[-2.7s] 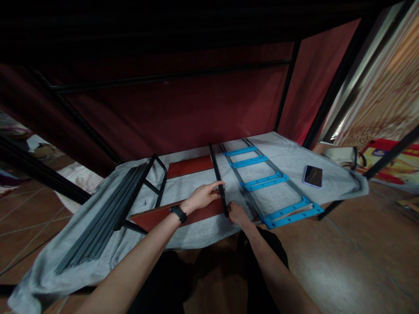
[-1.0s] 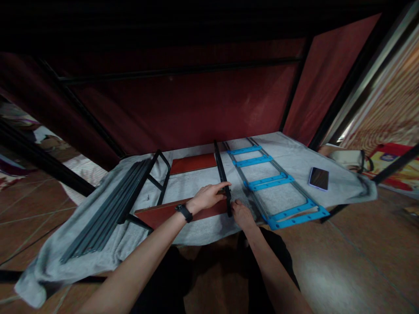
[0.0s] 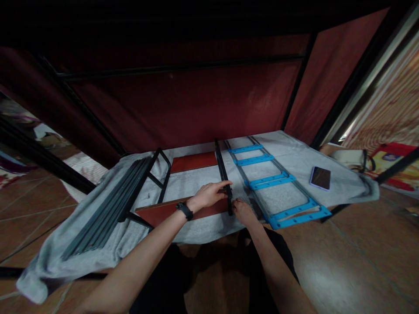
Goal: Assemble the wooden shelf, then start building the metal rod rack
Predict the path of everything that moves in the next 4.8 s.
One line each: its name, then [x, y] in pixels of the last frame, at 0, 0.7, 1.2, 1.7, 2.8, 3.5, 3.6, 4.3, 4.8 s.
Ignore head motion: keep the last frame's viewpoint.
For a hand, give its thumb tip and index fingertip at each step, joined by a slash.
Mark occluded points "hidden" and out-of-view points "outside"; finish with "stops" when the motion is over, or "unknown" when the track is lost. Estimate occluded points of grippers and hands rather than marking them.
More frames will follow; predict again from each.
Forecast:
wooden shelf with black metal side frames: [188, 184] [188, 185] [174, 190] [161, 195] [161, 197] [157, 200] [156, 200] stops
left hand: [225, 196]/[232, 184] [225, 196]/[232, 184] [180, 208]/[186, 196] [111, 217]/[139, 210] [136, 216]/[150, 205] [146, 226]/[152, 220] [150, 233]/[157, 228] [152, 235]/[156, 233] [154, 235]/[159, 231]
right hand: [235, 208]/[232, 209] [236, 210]/[232, 208] [241, 213]/[240, 210] [177, 217]/[171, 206] [157, 214]/[137, 206] [155, 218]/[137, 218] stops

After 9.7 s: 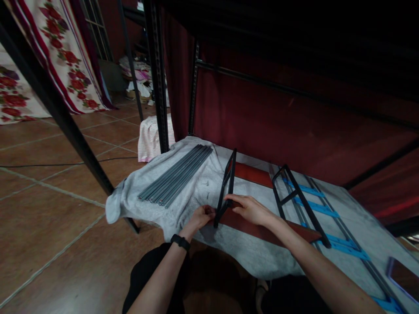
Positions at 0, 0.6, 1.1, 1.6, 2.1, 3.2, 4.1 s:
right hand: [236, 209]/[222, 198] [235, 210]/[221, 199] [235, 210]/[221, 199] [235, 210]/[221, 199] [234, 210]/[220, 200] [234, 212]/[218, 202] [233, 212]/[220, 208]

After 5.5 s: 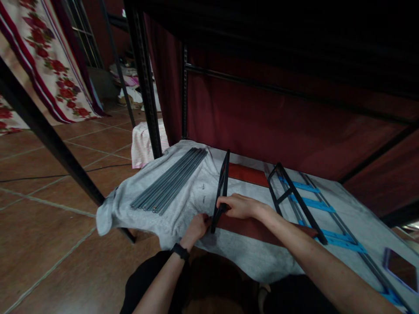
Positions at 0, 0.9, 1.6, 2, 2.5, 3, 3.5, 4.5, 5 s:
left hand: [210, 221]/[210, 228] [210, 226]/[212, 224] [209, 226]/[211, 226] [210, 225]/[211, 225] [210, 225]/[211, 226] [207, 224]/[211, 225] [209, 225]/[213, 226] [200, 204]/[203, 204] [204, 198]/[205, 197]
right hand: [229, 214]/[219, 213] [229, 214]/[219, 212] [229, 214]/[219, 211] [230, 214]/[219, 212] [229, 214]/[220, 213] [230, 213]/[220, 211] [228, 213]/[219, 212] [228, 215]/[215, 198] [229, 216]/[219, 196]

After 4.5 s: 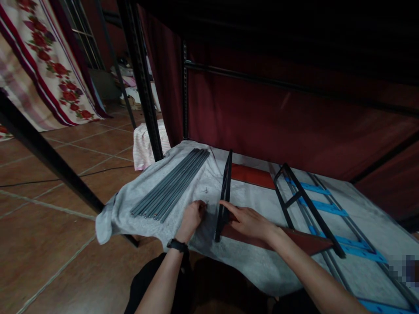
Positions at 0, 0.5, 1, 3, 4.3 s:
small silver screw: [206, 203] hidden hidden hidden [217, 215]
left hand: [203, 209]/[206, 209] [207, 202]/[208, 201] [204, 200]/[208, 195] unknown
right hand: [233, 224]/[219, 204] [234, 224]/[223, 202] [228, 226]/[223, 203] [225, 225]/[223, 203] [231, 220]/[227, 219]

